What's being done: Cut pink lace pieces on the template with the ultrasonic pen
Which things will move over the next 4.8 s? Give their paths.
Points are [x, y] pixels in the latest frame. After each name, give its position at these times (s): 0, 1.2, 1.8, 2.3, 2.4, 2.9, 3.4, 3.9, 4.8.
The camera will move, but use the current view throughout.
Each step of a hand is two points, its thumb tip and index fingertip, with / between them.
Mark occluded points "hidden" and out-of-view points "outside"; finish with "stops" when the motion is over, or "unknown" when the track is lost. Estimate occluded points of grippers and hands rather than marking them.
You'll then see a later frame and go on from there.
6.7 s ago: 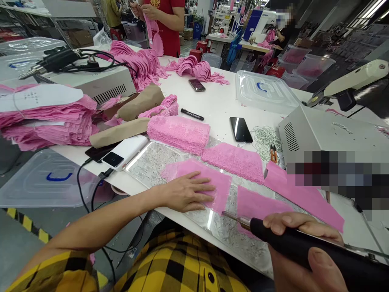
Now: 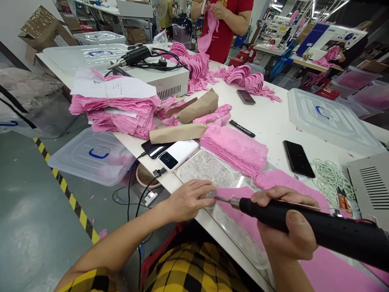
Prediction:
black ultrasonic cutting pen: [310, 225] [315, 222] [315, 217] [315, 219] [312, 219] [358, 228] outside outside outside
left hand: [201, 198]/[213, 202] [201, 197]/[213, 202] [201, 197]/[213, 202] [202, 196]/[215, 200] [202, 196]/[217, 199] [199, 195]/[217, 198] [252, 216]/[259, 210] [280, 248]/[288, 228] [280, 250]/[287, 232]
right hand: [288, 211]/[285, 203] [296, 208]/[293, 199] [290, 201]/[290, 195] [292, 202]/[290, 197] [289, 202]/[288, 196] [331, 209]/[326, 202] outside outside outside

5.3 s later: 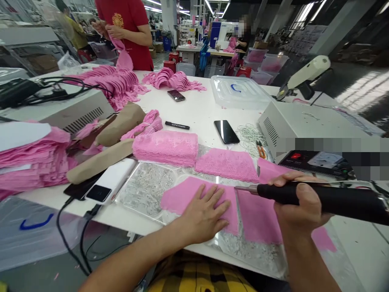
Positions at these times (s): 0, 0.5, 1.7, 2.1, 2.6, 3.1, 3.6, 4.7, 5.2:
black ultrasonic cutting pen: [316, 198] hidden [228, 170] [228, 170] [223, 174] [215, 178] [230, 173] [253, 177] [275, 183]
left hand: [230, 223]/[230, 202] [203, 215]/[203, 198] [192, 217]/[190, 199] [191, 218]/[189, 200] [172, 225]/[175, 210] [172, 227]/[174, 210] [167, 226]/[172, 211] stops

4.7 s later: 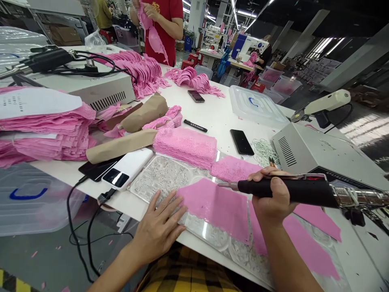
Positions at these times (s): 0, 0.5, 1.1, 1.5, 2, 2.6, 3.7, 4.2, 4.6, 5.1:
black ultrasonic cutting pen: [287, 191] [308, 201] [353, 231] [363, 238] [362, 236] [380, 256] outside [373, 223] [366, 220] [364, 217]
left hand: [181, 220]/[189, 208] [181, 220]/[190, 208] [200, 238]/[211, 225] [252, 275]/[252, 244] [253, 277]/[252, 245] [252, 278]/[254, 247] [273, 259]/[271, 239] [274, 251]/[271, 228] stops
right hand: [274, 180]/[272, 178] [292, 189]/[290, 187] [335, 217]/[328, 209] [341, 225]/[335, 216] [335, 221]/[332, 216] [355, 239]/[343, 229] [383, 232]/[373, 223] [348, 208]/[342, 202] [342, 206]/[336, 200] [347, 202]/[344, 199]

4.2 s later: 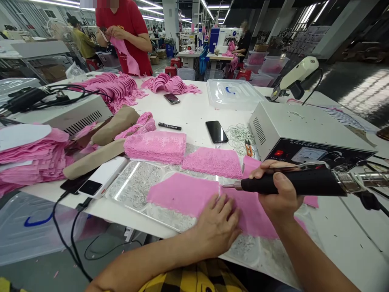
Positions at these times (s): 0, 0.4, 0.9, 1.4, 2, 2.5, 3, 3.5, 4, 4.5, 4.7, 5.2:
black ultrasonic cutting pen: [293, 183] [289, 182] [290, 179] outside [388, 211] outside outside outside [386, 217] [385, 213] outside outside
left hand: [243, 230]/[240, 209] [243, 230]/[240, 209] [242, 229]/[240, 209] [240, 225]/[239, 206] [240, 226]/[241, 208] [264, 226]/[264, 205] [270, 227]/[269, 205] [276, 227]/[274, 205] stops
right hand: [274, 174]/[272, 170] [271, 173]/[269, 169] [275, 169]/[276, 166] [370, 194]/[361, 189] [368, 197]/[358, 190] [381, 203]/[370, 195] [374, 200]/[369, 195] [378, 204]/[377, 198] [365, 201]/[360, 195] [359, 196]/[357, 196] [381, 202]/[376, 199] outside/[385, 206]

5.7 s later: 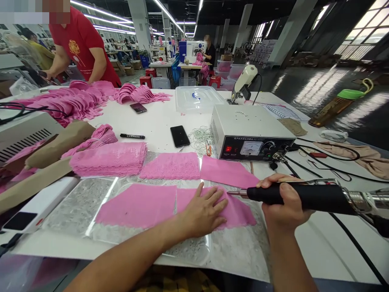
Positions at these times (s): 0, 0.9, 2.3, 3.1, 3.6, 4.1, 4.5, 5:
black ultrasonic cutting pen: [298, 195] [323, 212] [373, 244] [299, 230] [265, 224] [262, 198] [258, 194] [257, 193]
left hand: [227, 221]/[227, 201] [227, 219]/[227, 200] [227, 218]/[227, 199] [231, 223]/[229, 198] [171, 249]/[180, 230] [174, 259]/[181, 236] stops
right hand: [282, 186]/[280, 187] [299, 198]/[297, 197] [347, 230]/[341, 220] unknown

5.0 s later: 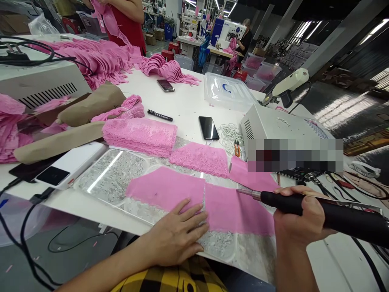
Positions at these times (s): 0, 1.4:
black ultrasonic cutting pen: [323, 213] [282, 205]
right hand: [305, 203]/[301, 200] [267, 197]/[264, 191]

